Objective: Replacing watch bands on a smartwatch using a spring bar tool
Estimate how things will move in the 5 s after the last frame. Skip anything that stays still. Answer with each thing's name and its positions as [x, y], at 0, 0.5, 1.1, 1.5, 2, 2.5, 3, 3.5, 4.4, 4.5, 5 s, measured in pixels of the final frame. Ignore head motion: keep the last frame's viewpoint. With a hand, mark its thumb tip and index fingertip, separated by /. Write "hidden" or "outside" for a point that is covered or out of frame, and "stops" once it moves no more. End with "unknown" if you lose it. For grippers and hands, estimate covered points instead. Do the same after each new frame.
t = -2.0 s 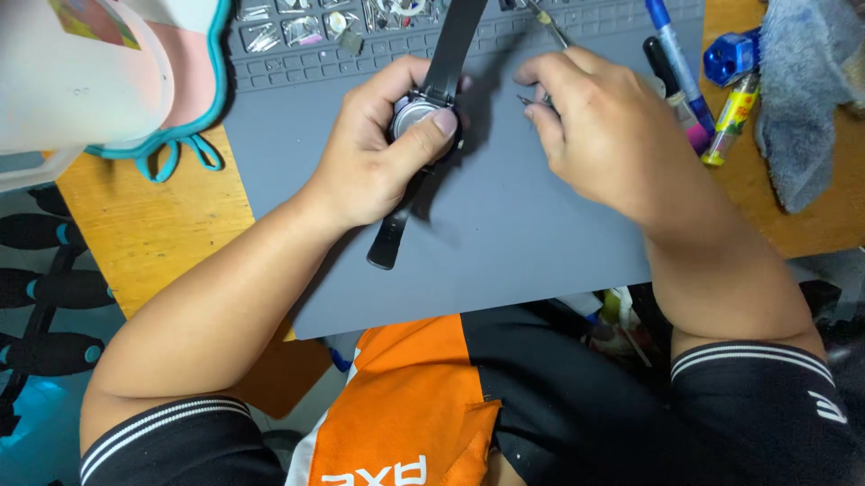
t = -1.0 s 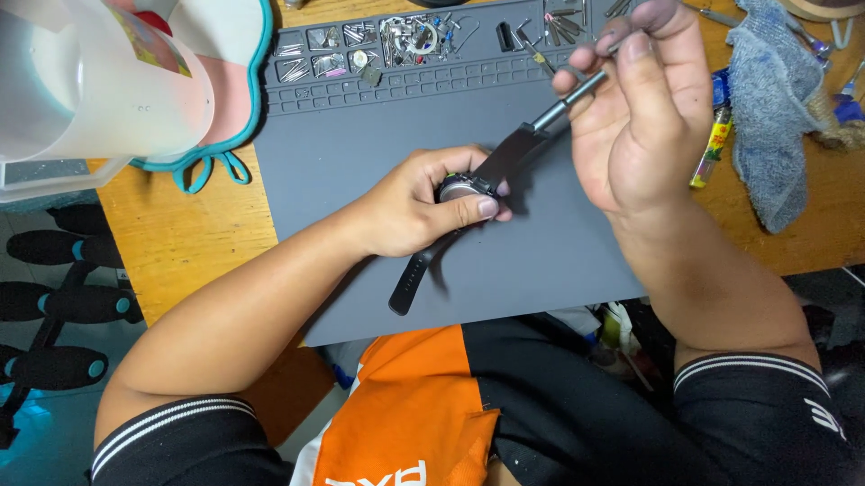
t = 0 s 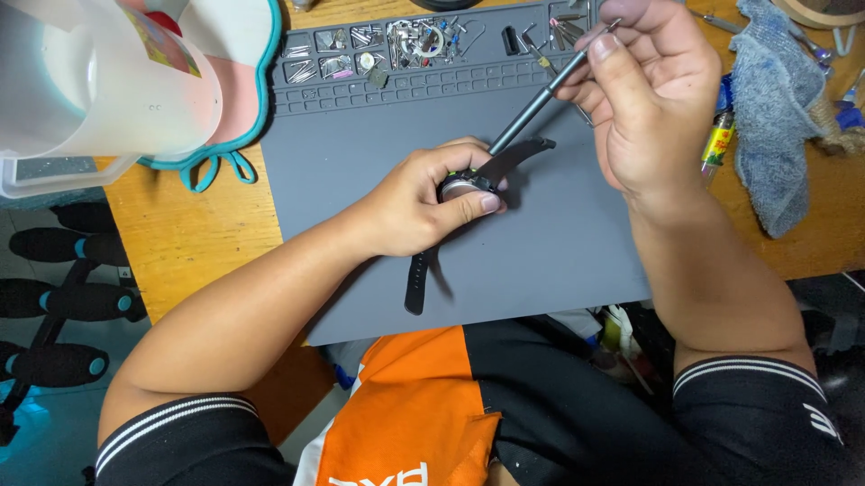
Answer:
black watch with green buttons: [466, 193] [469, 191] [466, 182] [450, 159] [449, 170] [446, 172] [443, 173] stops
black buckle watch strap: [516, 154] [526, 164] [512, 143] [512, 114] [487, 152] [518, 112] [514, 115] [509, 122] hidden hidden hidden
gray spring bar tool: [543, 99] [538, 98] [575, 78] [651, 171] [586, 176] [569, 182] [566, 186] [569, 183] [580, 183] [575, 187] [565, 201]
left hand: [498, 199]/[501, 190] [497, 196]/[499, 179] [494, 188]/[496, 171] [468, 160]/[470, 146] [480, 168]/[484, 165] [476, 167]/[480, 166] [475, 170]/[482, 164] [474, 174]/[479, 172] [469, 179]/[481, 178] stops
right hand: [600, 36]/[607, 16] [592, 40]/[602, 22] [610, 39]/[617, 17] [607, 90]/[619, 66] [501, 150]/[498, 141] [486, 167]/[486, 161] [487, 162]/[485, 165] [480, 165]/[478, 169] [482, 170]/[483, 174] [483, 170]/[483, 173] [489, 168]/[482, 178]

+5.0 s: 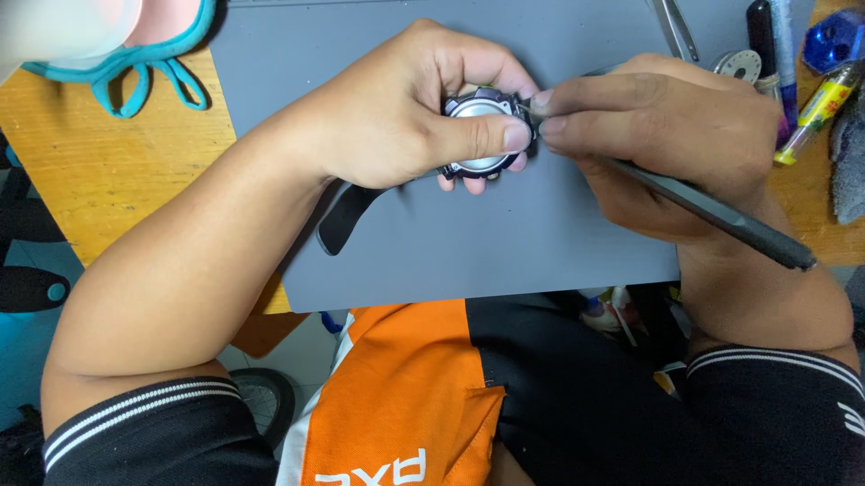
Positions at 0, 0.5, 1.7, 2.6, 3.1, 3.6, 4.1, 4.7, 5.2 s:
black watch with green buttons: [485, 131] [486, 129] [487, 141] [492, 132] [517, 106] [516, 111] [521, 123] [514, 110] [513, 112]
black buckle watch strap: hidden [589, 73] hidden [562, 108] [601, 31] [602, 39] [605, 64] [604, 44] [596, 33]
gray spring bar tool: [680, 193] [665, 204] [703, 196] [726, 157] [749, 155] [745, 128] [731, 84] [746, 135] [743, 122]
left hand: [529, 137]/[542, 131] [532, 132]/[544, 125] [533, 156]/[540, 150] [537, 134]/[544, 132] [555, 98]/[562, 80] [550, 103]/[560, 84] [550, 126]/[557, 107] [552, 100]/[557, 89] [557, 92]/[554, 88]
right hand: [565, 124]/[549, 138] [574, 125]/[546, 136] [574, 137]/[553, 142] [580, 133]/[596, 114] [608, 126]/[622, 105] [591, 117]/[603, 99] [576, 113]/[590, 106] [579, 112]/[588, 99] [598, 107]/[602, 88]

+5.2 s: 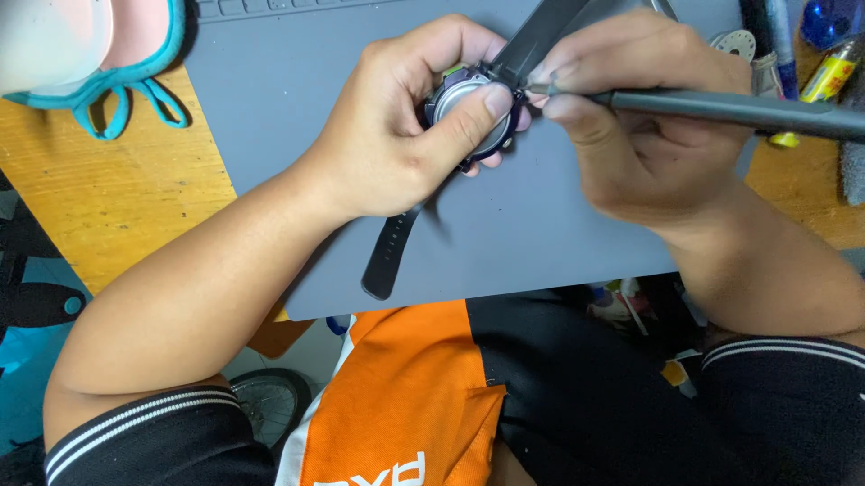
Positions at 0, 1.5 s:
black watch with green buttons: [472, 113] [491, 140]
black buckle watch strap: [545, 28] [640, 16]
gray spring bar tool: [703, 108] [719, 90]
left hand: [510, 90]/[512, 86] [526, 164]/[534, 96]
right hand: [556, 103]/[561, 82] [600, 14]/outside

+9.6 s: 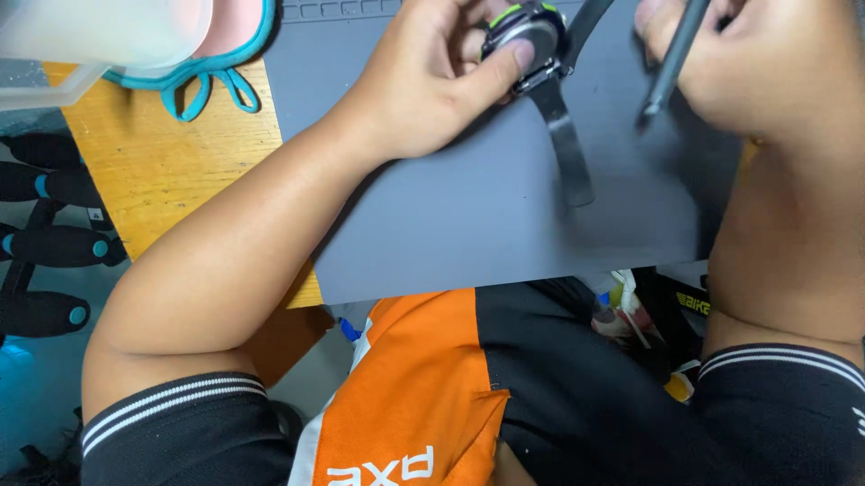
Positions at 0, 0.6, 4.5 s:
black watch with green buttons: [524, 43] [479, 49] [514, 118]
gray spring bar tool: [679, 47] [664, 96] [606, 121]
metal tweezers with yellow band: hidden [621, 72] [657, 86]
left hand: [527, 46]/[529, 3] [517, 46]/[520, 11] [529, 125]/[560, 99]
right hand: outside/[720, 41] [641, 78]/[689, 61] unknown

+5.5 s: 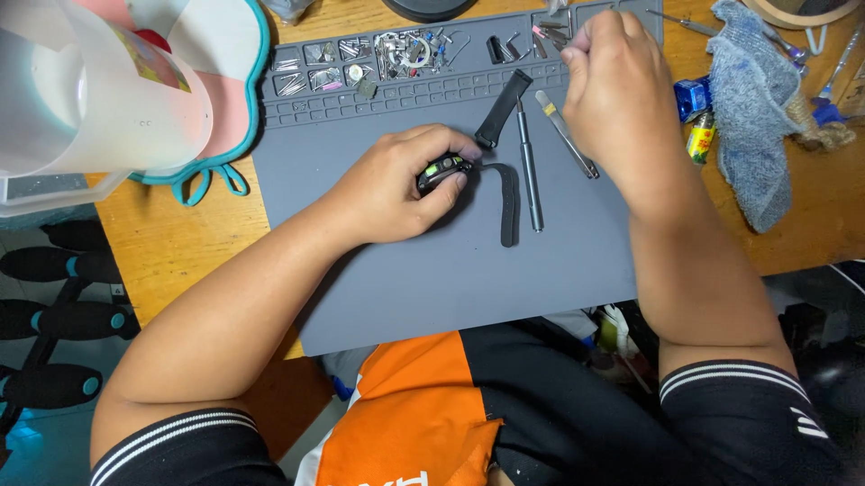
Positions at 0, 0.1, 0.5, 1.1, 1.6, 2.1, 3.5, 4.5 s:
small metal tool bit: hidden [564, 52] [565, 66] [556, 71] [535, 96] [491, 146] [471, 144] [473, 139]
left hand: [457, 178]/[476, 157] [458, 177]/[476, 156] [458, 176]/[476, 156] [466, 171]/[470, 153] [468, 164]/[467, 146] [469, 173]/[470, 149] [465, 175]/[466, 154] [454, 140]/[472, 108]
right hand: [576, 51]/[584, 49] [577, 57]/[587, 59] [569, 78]/[581, 76] [560, 76]/[571, 84] [545, 99]/[552, 106] [496, 139]/[493, 136] [470, 145]/[482, 150] [471, 146]/[481, 137]

